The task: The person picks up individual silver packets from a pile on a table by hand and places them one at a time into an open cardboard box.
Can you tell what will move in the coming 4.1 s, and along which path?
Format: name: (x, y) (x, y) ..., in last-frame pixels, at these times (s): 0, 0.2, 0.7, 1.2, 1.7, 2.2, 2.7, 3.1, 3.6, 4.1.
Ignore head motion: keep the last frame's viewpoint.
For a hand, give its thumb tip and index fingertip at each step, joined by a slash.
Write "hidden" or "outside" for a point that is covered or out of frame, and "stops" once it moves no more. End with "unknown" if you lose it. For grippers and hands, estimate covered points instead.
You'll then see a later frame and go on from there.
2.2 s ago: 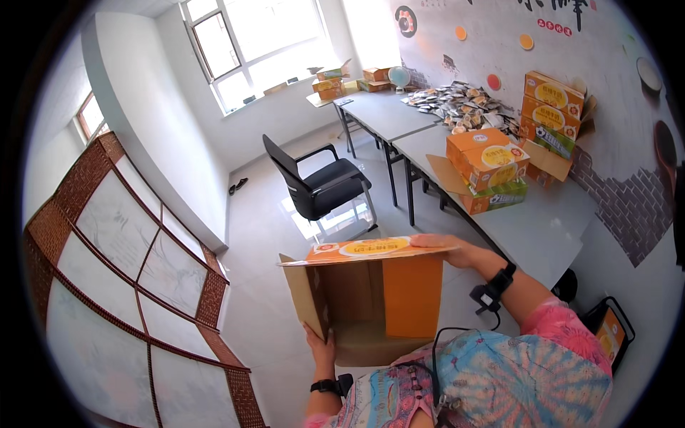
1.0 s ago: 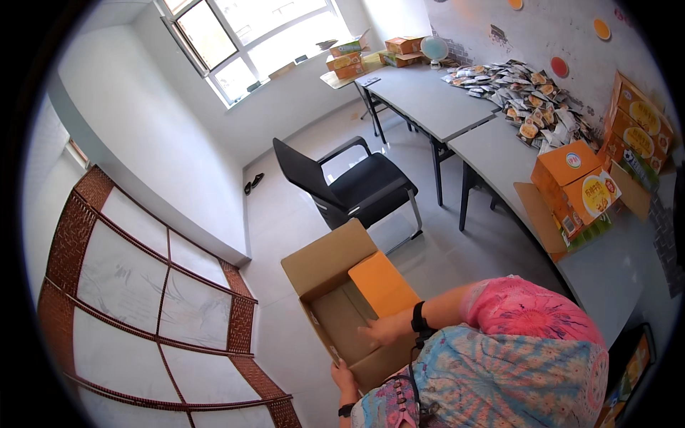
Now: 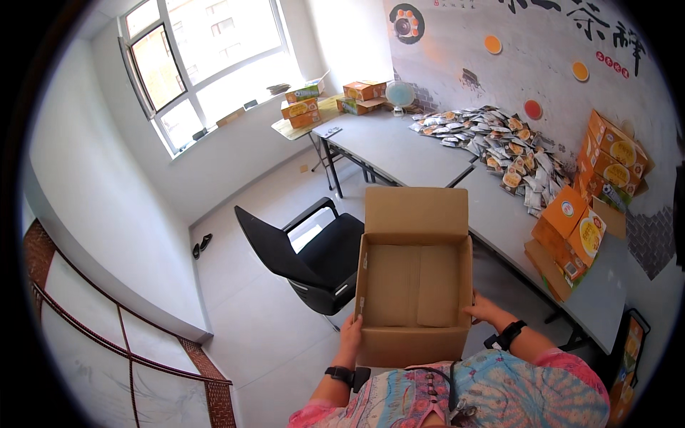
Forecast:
open orange cardboard box: (413, 280) (421, 264) (429, 206) (436, 184) (399, 156) (380, 129) (380, 129) (380, 129) (376, 136) (373, 133)
left hand: (360, 315)/(364, 313) (369, 297)/(369, 294) (395, 246)/(376, 231) (433, 231)/(427, 211) (395, 194)/(391, 188) (402, 167)/(396, 159) (412, 181)/(406, 176) (399, 167)/(391, 162) (411, 146)/(399, 140) (408, 141)/(401, 136)
right hand: (463, 310)/(468, 287) (466, 294)/(466, 276) (470, 230)/(468, 222) (466, 211)/(463, 207) (433, 180)/(441, 179) (471, 194)/(473, 200) (492, 201)/(489, 205) (494, 196)/(492, 200) (461, 169)/(461, 173) (438, 162)/(438, 168)

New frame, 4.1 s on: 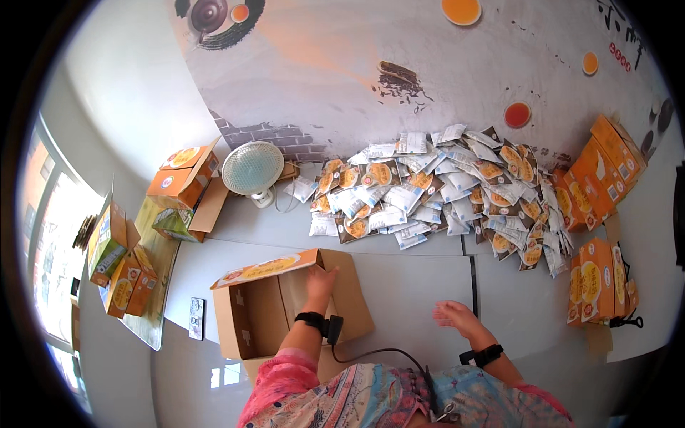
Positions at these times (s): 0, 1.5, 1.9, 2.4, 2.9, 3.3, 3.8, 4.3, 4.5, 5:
open orange cardboard box: (280, 312) (276, 284) (282, 302) (275, 320) (281, 326) (268, 304) (264, 297) stops
silver walnut milk packet: hidden hidden hidden hidden hidden hidden (413, 232) (413, 232) (407, 230) (390, 239)
left hand: (337, 269)/(312, 260) (317, 308)/(313, 269) (314, 325)/(320, 287) (316, 338)/(331, 309) (317, 349)/(336, 330) (289, 333)/(304, 323) (335, 329)/(348, 320) (348, 285)/(349, 278) (351, 289)/(352, 282) (367, 292)/(359, 276)
right hand: (442, 306)/(436, 306) (421, 403)/(417, 411) (419, 391)/(419, 396) (411, 394)/(410, 398) (410, 396)/(409, 396) (435, 402)/(423, 394) (436, 315)/(425, 311) (411, 213)/(412, 217) (403, 204)/(405, 215) (406, 229)/(406, 234)

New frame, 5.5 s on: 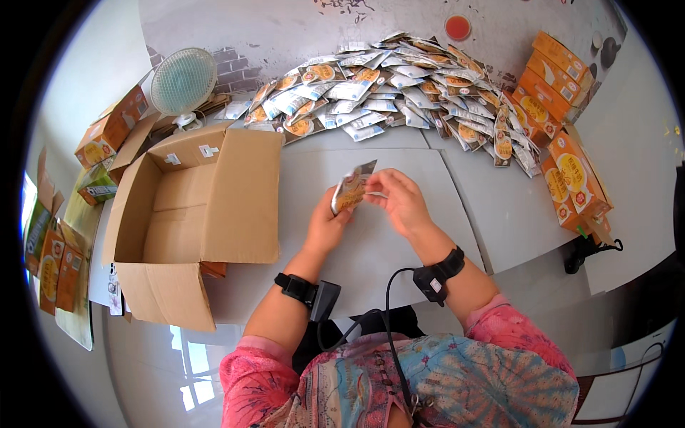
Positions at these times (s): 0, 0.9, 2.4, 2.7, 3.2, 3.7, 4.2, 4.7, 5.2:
silver walnut milk packet: (352, 187) (355, 197) (313, 164) (165, 167) (170, 187) (173, 185) (162, 192) (173, 185) (173, 185)
left hand: (351, 209)/(347, 187) (364, 218)/(354, 199) (302, 157)/(306, 153) (160, 163)/(160, 161) (162, 185)/(161, 187) (184, 211)/(174, 184) (161, 180)/(156, 170) (334, 196)/(329, 199) (359, 209)/(361, 209)
right hand: (385, 174)/(376, 179) (368, 210)/(360, 209) (398, 182)/(372, 190) (404, 177)/(381, 187) (409, 181)/(388, 190) (409, 181)/(390, 190) (393, 182)/(374, 192) (401, 177)/(385, 185) (408, 154)/(397, 158)

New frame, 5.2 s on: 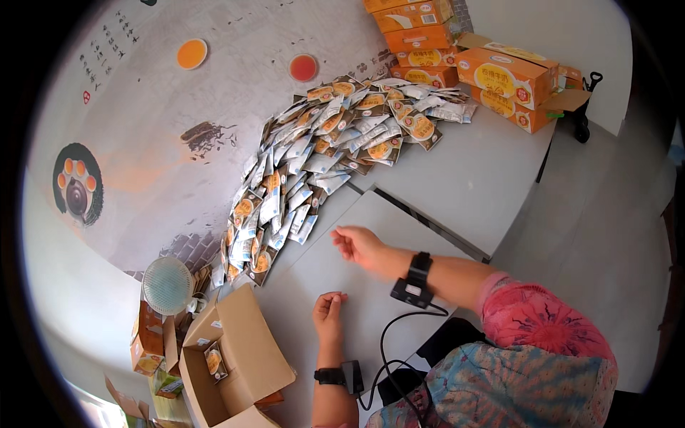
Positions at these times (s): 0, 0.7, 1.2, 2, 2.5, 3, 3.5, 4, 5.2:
silver walnut milk packet: hidden (356, 118) (357, 155) (340, 276) (322, 277) (326, 275) (338, 273) (336, 288) (342, 292)
left hand: (338, 297)/(340, 295) (343, 297)/(346, 294) (340, 293)/(344, 291) (319, 296)/(337, 288) (337, 297)/(327, 283) (344, 298)/(328, 290) (304, 300)/(327, 294) (331, 296)/(332, 291) (329, 290)/(336, 284)
right hand: (338, 226)/(334, 236) (358, 108)/(355, 118) (379, 150)/(371, 153) (349, 237)/(345, 252) (341, 277)/(333, 279) (342, 284)/(331, 278) (341, 267)/(332, 269) (344, 302)/(330, 282) (351, 300)/(336, 284)

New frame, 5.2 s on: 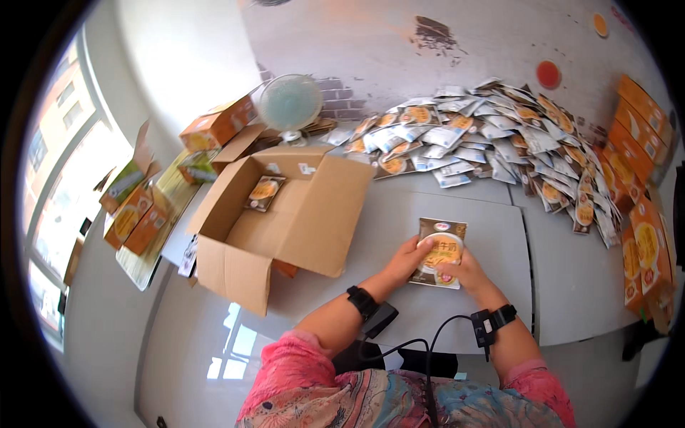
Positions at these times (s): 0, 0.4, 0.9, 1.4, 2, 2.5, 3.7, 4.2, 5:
silver walnut milk packet: (439, 253) (437, 240) (286, 153) (299, 185) (299, 190) (293, 202) stops
left hand: (431, 241)/(436, 241) (437, 242)/(439, 232) (289, 149)/(283, 139) (297, 187)/(288, 178) (300, 196)/(299, 181) (294, 167)/(295, 161) (407, 218)/(432, 217) (410, 222)/(431, 225) (419, 225)/(439, 228)
right hand: (440, 266)/(439, 242) (475, 229)/(450, 228) (485, 222)/(459, 224) (488, 223)/(461, 226) (484, 226)/(458, 230) (474, 228)/(450, 231) (513, 221)/(497, 214) (512, 219)/(497, 218) (532, 141)/(528, 149)

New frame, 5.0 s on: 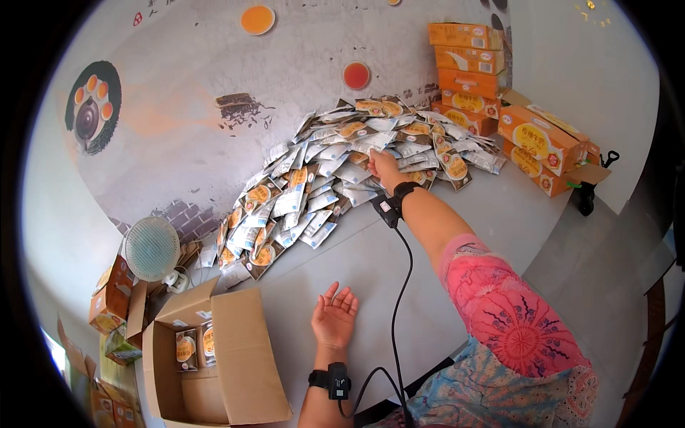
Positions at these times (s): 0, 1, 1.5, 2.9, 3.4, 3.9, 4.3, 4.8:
silver walnut milk packet: (374, 142) (352, 289) (339, 297) (360, 290) (363, 291) (356, 294) (349, 295) (349, 291)
left hand: (318, 296)/(337, 285) (326, 293)/(360, 287) (323, 299)/(355, 295) (339, 295)/(341, 287) (345, 297)/(343, 287) (330, 297)/(330, 287) (317, 296)/(313, 288) (315, 297)/(307, 290)
right hand: (370, 148)/(371, 158) (375, 267)/(382, 274) (365, 273)/(359, 279) (374, 259)/(355, 270) (373, 260)/(358, 269) (372, 262)/(353, 273) stops

